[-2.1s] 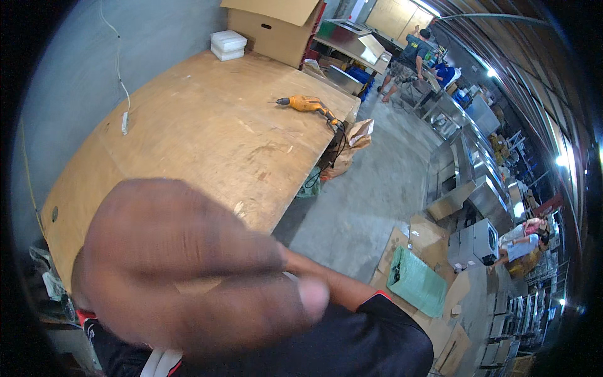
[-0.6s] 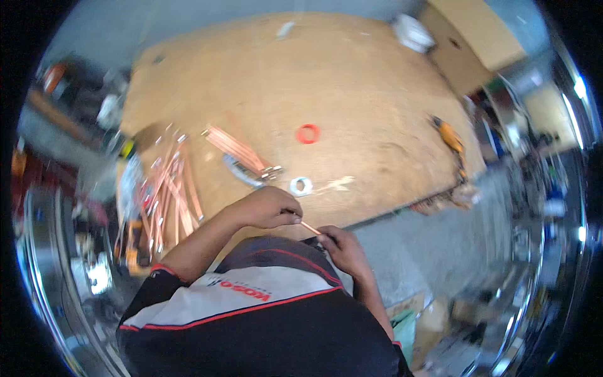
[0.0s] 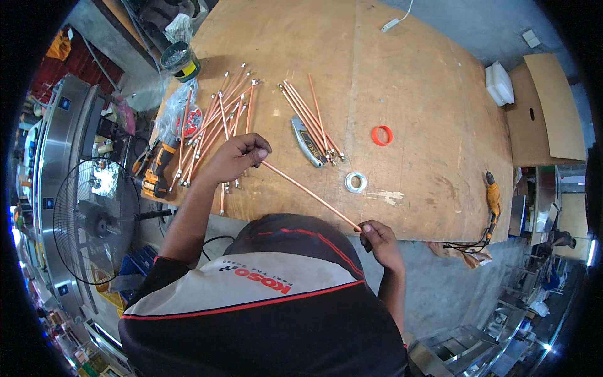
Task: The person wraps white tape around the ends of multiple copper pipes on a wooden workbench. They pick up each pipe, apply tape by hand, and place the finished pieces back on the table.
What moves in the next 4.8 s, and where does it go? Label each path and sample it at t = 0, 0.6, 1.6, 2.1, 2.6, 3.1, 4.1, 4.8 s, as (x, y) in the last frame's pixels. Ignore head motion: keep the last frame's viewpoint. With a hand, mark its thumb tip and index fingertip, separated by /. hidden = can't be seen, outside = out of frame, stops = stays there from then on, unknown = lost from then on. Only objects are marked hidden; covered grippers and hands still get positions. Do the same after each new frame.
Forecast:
copper pipe with end nuts: (309, 193) (298, 188) (266, 135) stops
copper pipe with brass fittings: (318, 113) (318, 113) (318, 109) (361, 128) (301, 209) (369, 210) (436, 218) (385, 182)
white tape spool: (355, 182) (355, 182) (356, 182) (373, 178) (368, 206) (387, 202) (431, 192) (391, 190)
left hand: (268, 154)/(268, 152) (255, 142)/(255, 137) (320, 150)/(326, 143) (361, 136)/(363, 122) (365, 211)/(378, 183) (371, 220)/(385, 175) (419, 205)/(416, 197) (379, 179)/(370, 174)
right hand: (362, 227)/(357, 232) (354, 229)/(352, 224) (353, 195)/(358, 181) (362, 192)/(367, 181) (364, 207)/(366, 196) (367, 227)/(372, 206) (412, 208)/(417, 195) (389, 194)/(383, 193)

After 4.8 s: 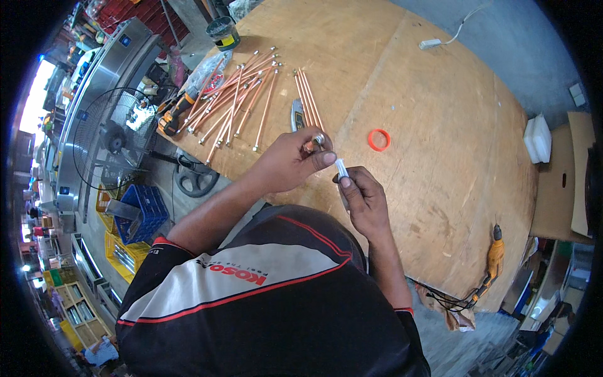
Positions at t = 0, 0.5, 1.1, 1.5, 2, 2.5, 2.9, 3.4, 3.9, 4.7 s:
copper pipe with brass fittings: (311, 146) (335, 165) (286, 202) (346, 172) (347, 188) (348, 182) (245, 187) (259, 175) (270, 164) (267, 156)
white tape spool: (342, 175) (361, 170) (357, 173) (363, 171) (354, 184) (357, 188) (339, 210) (341, 218) (365, 178) (351, 193)
left hand: (328, 157)/(324, 153) (340, 164)/(349, 170) (339, 143)/(349, 150) (345, 171)/(349, 169) (347, 188)/(356, 176) (345, 185)/(350, 179) (339, 183)/(342, 178) (334, 182)/(336, 176) (336, 196)/(338, 191) (334, 181)/(336, 174)
right hand: (341, 181)/(338, 180) (360, 172)/(356, 166) (357, 177)/(352, 172) (360, 179)/(358, 173) (351, 198)/(351, 190) (359, 196)/(359, 183) (340, 202)/(343, 196) (337, 236)/(338, 225) (357, 210)/(358, 174) (350, 231)/(342, 192)

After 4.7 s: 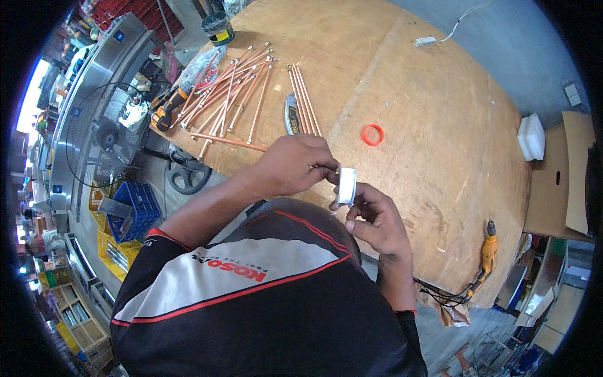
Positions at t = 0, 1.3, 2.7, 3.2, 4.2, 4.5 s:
copper pipe with brass fittings: (262, 149) (258, 155) (265, 178) (264, 168) (243, 148) (258, 150)
white tape spool: (347, 187) (356, 164) (334, 192) (354, 167) (336, 175) (339, 182)
left hand: (329, 175)/(331, 168) (325, 185)/(323, 177) (328, 175)/(322, 170) (327, 193)/(328, 186) (323, 163)/(322, 155) (329, 168)/(328, 160)
right hand: (346, 225)/(337, 186) (339, 192)/(349, 168) (328, 215)/(329, 200) (359, 203)/(348, 158) (343, 210)/(329, 176) (348, 218)/(329, 183)

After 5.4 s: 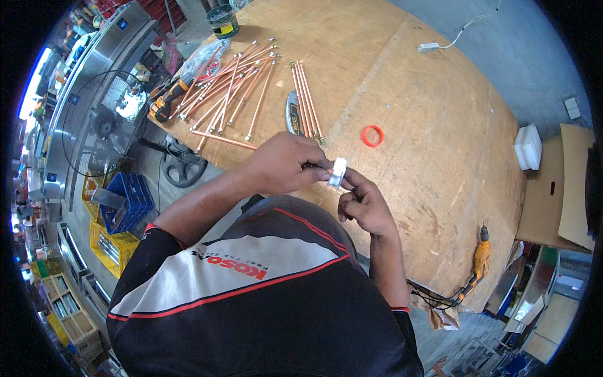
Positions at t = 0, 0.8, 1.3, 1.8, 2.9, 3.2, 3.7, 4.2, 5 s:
copper pipe with brass fittings: (253, 148) (267, 168) (250, 152) (257, 151) (251, 161) (261, 167) (321, 124) hidden hidden
white tape spool: (337, 173) (360, 165) (337, 172) (345, 179) (331, 169) (341, 157) (370, 182) (353, 178) (323, 188)
left hand: (324, 177)/(324, 169) (326, 202)/(324, 194) (322, 178)/(324, 170) (321, 176)/(318, 169) (320, 168)/(328, 157) (331, 158)/(336, 150) (324, 129)/(320, 123) (343, 171)/(351, 171) (325, 167)/(340, 185)
right hand: (346, 208)/(331, 172) (363, 203)/(351, 157) (343, 205)/(330, 171) (349, 216)/(334, 174) (327, 177)/(326, 167) (339, 159)/(339, 162) (350, 203)/(362, 186) (342, 202)/(343, 184) (348, 200)/(347, 185)

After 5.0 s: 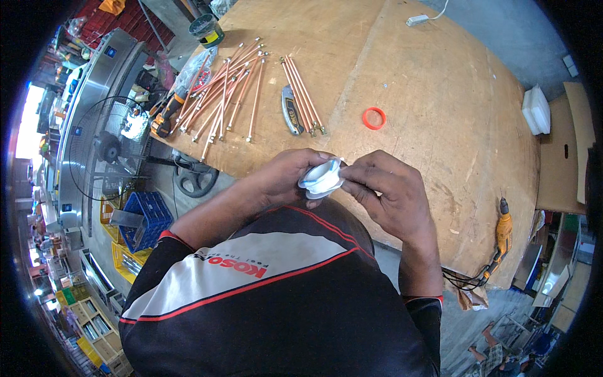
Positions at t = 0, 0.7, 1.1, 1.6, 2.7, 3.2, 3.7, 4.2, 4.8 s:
white tape spool: (322, 178) (323, 166) (321, 164) (328, 142) (326, 172) (317, 160) (319, 150) (337, 150) (336, 156)
left hand: (323, 157)/(341, 173) (323, 144)/(343, 161) (322, 142)/(341, 161) (314, 129)/(334, 131) (336, 170)/(341, 143) (319, 171)/(320, 134) (306, 149)/(315, 119) (337, 174)/(345, 130) (331, 176)/(329, 143)
right hand: (349, 188)/(345, 172) (356, 185)/(356, 176) (368, 176)/(371, 168) (337, 180)/(339, 174) (348, 173)/(347, 157) (345, 179)/(347, 166) (336, 169)/(341, 151) (355, 161)/(355, 154) (357, 163)/(353, 154)

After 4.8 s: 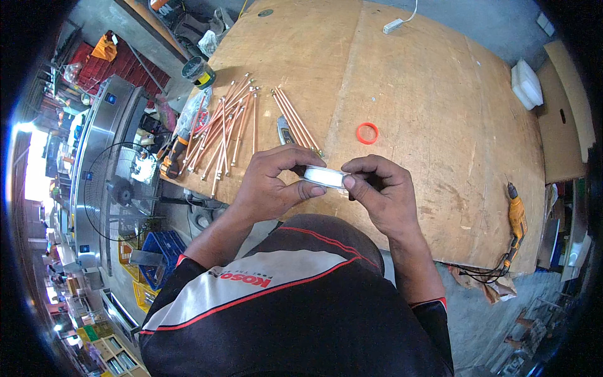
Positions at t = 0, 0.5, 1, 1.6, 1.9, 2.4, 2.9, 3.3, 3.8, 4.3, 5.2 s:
copper pipe with brass fittings: (297, 205) (297, 205) (297, 205) (297, 205) (297, 205) (297, 205) (297, 205) (297, 205) (297, 205) (297, 205) (274, 170)
white tape spool: (326, 177) (317, 177) (323, 186) (317, 168) (323, 180) (325, 182) (324, 185) (313, 176) (270, 174) (271, 178) (381, 191)
left hand: (324, 196)/(319, 167) (301, 188)/(308, 161) (316, 192)/(320, 170) (307, 185)/(308, 152) (314, 200)/(312, 167) (322, 201)/(318, 171) (320, 199)/(322, 170) (299, 201)/(295, 153) (253, 185)/(258, 153) (260, 159)/(268, 150) (282, 182)/(283, 177)
right hand: (346, 180)/(342, 172) (354, 179)/(350, 169) (349, 195)/(349, 187) (354, 254)/(373, 244) (319, 279)/(348, 273) (320, 272)/(346, 264) (332, 196)/(343, 159) (312, 193)/(317, 170) (268, 197)/(274, 180) (273, 197)/(276, 183) (363, 188)/(373, 185)

